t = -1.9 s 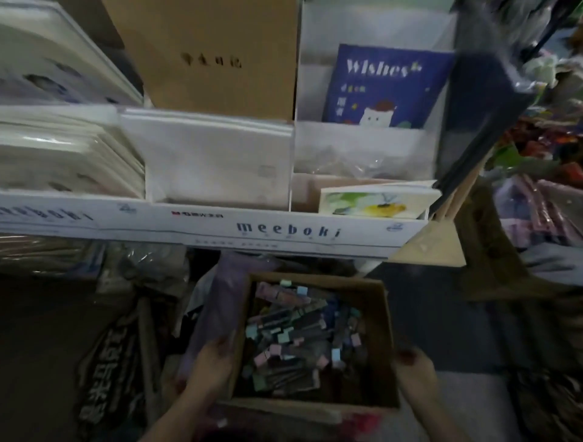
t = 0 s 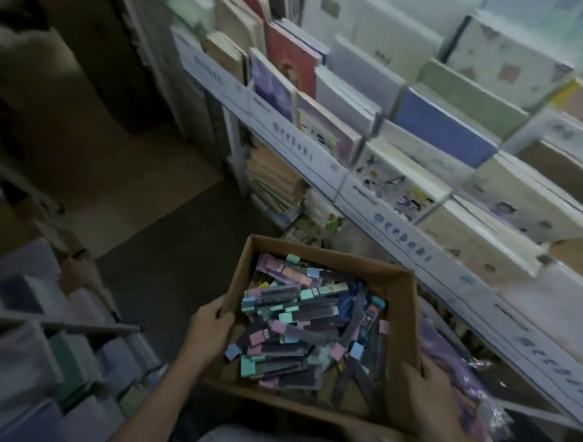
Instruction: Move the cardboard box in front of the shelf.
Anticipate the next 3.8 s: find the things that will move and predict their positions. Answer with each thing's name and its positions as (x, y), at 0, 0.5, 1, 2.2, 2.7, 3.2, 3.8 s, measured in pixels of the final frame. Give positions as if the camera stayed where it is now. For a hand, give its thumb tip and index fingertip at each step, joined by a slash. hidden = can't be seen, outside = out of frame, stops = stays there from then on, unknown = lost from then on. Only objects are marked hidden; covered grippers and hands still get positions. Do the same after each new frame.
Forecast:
brown cardboard box of small cases: (317, 333) (181, 212) (75, 101) outside outside outside outside
left hand: (230, 315)/(247, 305) (102, 237)/(114, 237) (2, 142)/(13, 139) outside outside outside outside
right hand: (401, 368)/(399, 362) (270, 207)/(262, 209) (166, 98)/(159, 100) outside outside outside outside

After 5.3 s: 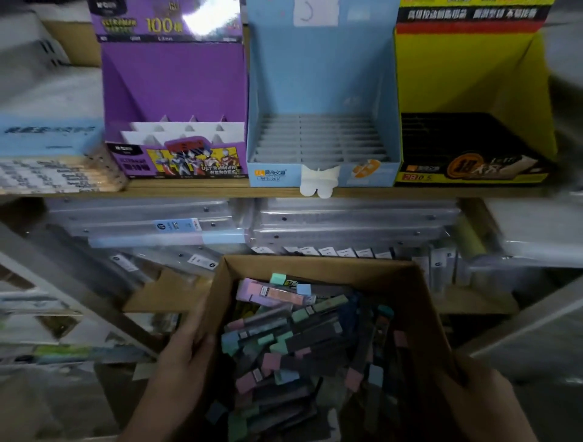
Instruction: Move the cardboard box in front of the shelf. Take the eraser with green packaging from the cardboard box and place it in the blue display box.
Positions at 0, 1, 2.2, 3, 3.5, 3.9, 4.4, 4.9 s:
brown cardboard box of small cases: (319, 355) (311, 345) stops
slim green-capped case: hidden hidden hidden (313, 319) (331, 330) (335, 327) (335, 315) (338, 315)
slim green-capped case: hidden hidden hidden (328, 301) (334, 307) (337, 302) (322, 283) (334, 289)
slim blue-capped case: hidden hidden hidden hidden hidden (277, 337) (311, 326) (305, 326)
left hand: (212, 337)/(215, 293) (274, 309)/(280, 288) (275, 324)/(281, 298) (275, 311)/(277, 295) (290, 325)/(291, 306) (297, 322)/(304, 304) (314, 324)/(316, 314) (306, 334)/(315, 306)
right hand: (424, 368)/(430, 367) (330, 295)/(325, 299) (304, 338)/(301, 319) (323, 321)/(325, 311) (326, 323)/(325, 320) (328, 320)/(320, 319) (308, 288)/(307, 299) (312, 306)/(313, 305)

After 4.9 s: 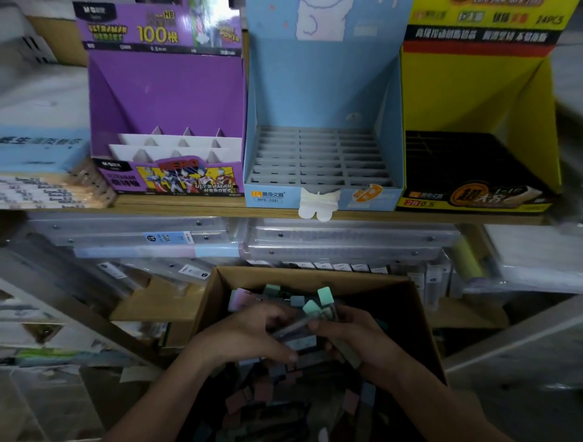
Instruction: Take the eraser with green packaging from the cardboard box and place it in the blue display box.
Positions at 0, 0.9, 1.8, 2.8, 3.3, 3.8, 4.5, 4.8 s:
slim green-capped case: (332, 334) (328, 352) (302, 352) (338, 306) (338, 90) (288, 54) (264, 73) (263, 84)
slim green-capped case: (329, 306) (323, 317) (316, 335) (365, 287) (379, 64) (324, 23) (290, 60) (291, 65)
slim pink-capped case: (293, 327) (282, 327) (270, 316) (252, 300) (205, 220) (197, 184) (198, 185) (208, 185)
slim blue-capped case: (299, 344) (294, 346) (259, 326) (228, 305) (178, 243) (174, 206) (175, 200) (186, 201)
slim green-capped case: hidden hidden (224, 366) hidden hidden (141, 173) (150, 180) (162, 180)
left hand: (300, 354)/(309, 324) (289, 341)/(283, 319) (278, 314)/(285, 315) (255, 290)/(265, 289) (200, 209)/(211, 187) (196, 172)/(204, 151) (196, 174)/(208, 152) (205, 171)/(215, 152)
right hand: (306, 325)/(307, 322) (303, 341)/(296, 328) (286, 350)/(291, 337) (324, 287)/(320, 266) (344, 58)/(322, 78) (294, 49)/(323, 65) (269, 82)/(286, 81) (268, 86)/(285, 90)

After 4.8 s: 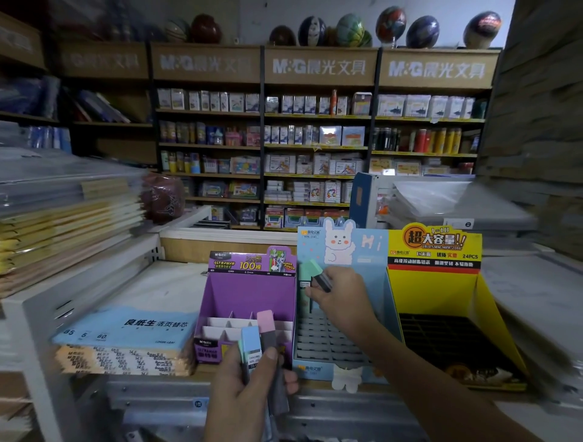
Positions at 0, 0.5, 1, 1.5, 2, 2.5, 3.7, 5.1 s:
slim green-capped case: (322, 278) (345, 287) (333, 283) (324, 284) (319, 288) stops
slim pink-capped case: (272, 362) (276, 356) (276, 357) (275, 357) (273, 359) (280, 358) (352, 295) (364, 290)
slim blue-capped case: (257, 374) (260, 367) (259, 368) (258, 368) (256, 369) (262, 368) (277, 366) (285, 367)
slim green-capped case: (244, 357) (247, 352) (247, 351) (246, 352) (244, 354) (250, 352) (264, 352) (272, 350)
left hand: (272, 352)/(278, 337) (276, 347)/(280, 342) (276, 348)/(282, 338) (274, 346)/(280, 339) (271, 350)/(276, 342) (279, 349)/(285, 351) (296, 346)/(297, 339) (287, 339)/(302, 342)
right hand: (306, 287)/(319, 292) (340, 261)/(325, 274) (339, 277)/(340, 275) (332, 278)/(330, 274) (325, 276)/(320, 265) (330, 280)/(318, 263) (363, 266)/(361, 262) (369, 269)/(365, 264)

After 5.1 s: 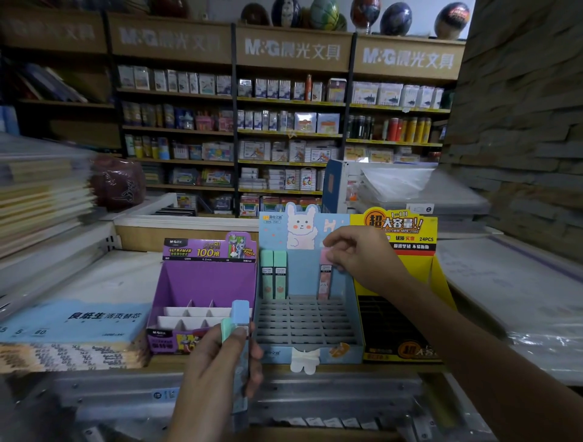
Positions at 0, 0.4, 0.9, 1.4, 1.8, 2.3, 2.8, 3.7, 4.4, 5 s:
slim blue-capped case: (240, 354) (241, 348) (242, 329) (286, 325) (301, 329) (291, 314) (300, 303) (311, 286) (302, 267) (298, 274)
slim green-capped case: (227, 337) (227, 332) (228, 320) (272, 317) (291, 324) (279, 309) (286, 313) (278, 309) (251, 297) (251, 297)
left hand: (243, 326)/(258, 328) (243, 322)/(258, 323) (240, 305)/(254, 306) (289, 302)/(300, 308) (310, 302)/(320, 304) (294, 288)/(309, 293) (290, 272)/(309, 285) (276, 269)/(295, 276) (249, 258)/(266, 264) (238, 270)/(266, 263)
right hand: (330, 253)/(326, 248) (334, 251)/(328, 256) (345, 246)/(336, 244) (330, 275)/(328, 270) (327, 280)/(321, 276) (303, 278)/(304, 278) (309, 267)/(311, 275) (314, 255)/(317, 258) (309, 247)/(308, 244) (305, 252)/(303, 244)

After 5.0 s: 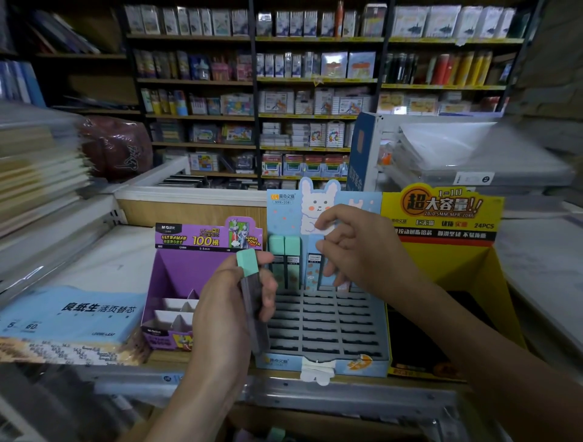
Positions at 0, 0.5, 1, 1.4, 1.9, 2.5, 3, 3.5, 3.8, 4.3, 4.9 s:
slim green-capped case: (253, 301) (272, 282) (287, 266) (286, 264) (290, 264) (293, 267) stops
left hand: (238, 267)/(272, 260) (272, 261)/(277, 257) (283, 255)/(284, 244) (281, 253)/(282, 238) (288, 244)/(283, 230) (292, 254)/(286, 240) (291, 271)/(294, 226) (296, 417)/(297, 403) outside outside outside
right hand: (323, 241)/(320, 232) (321, 242)/(312, 236) (382, 279)/(382, 266) (399, 288)/(399, 274) (408, 302)/(407, 289) (416, 326)/(415, 329) (431, 330)/(423, 321) outside outside outside outside

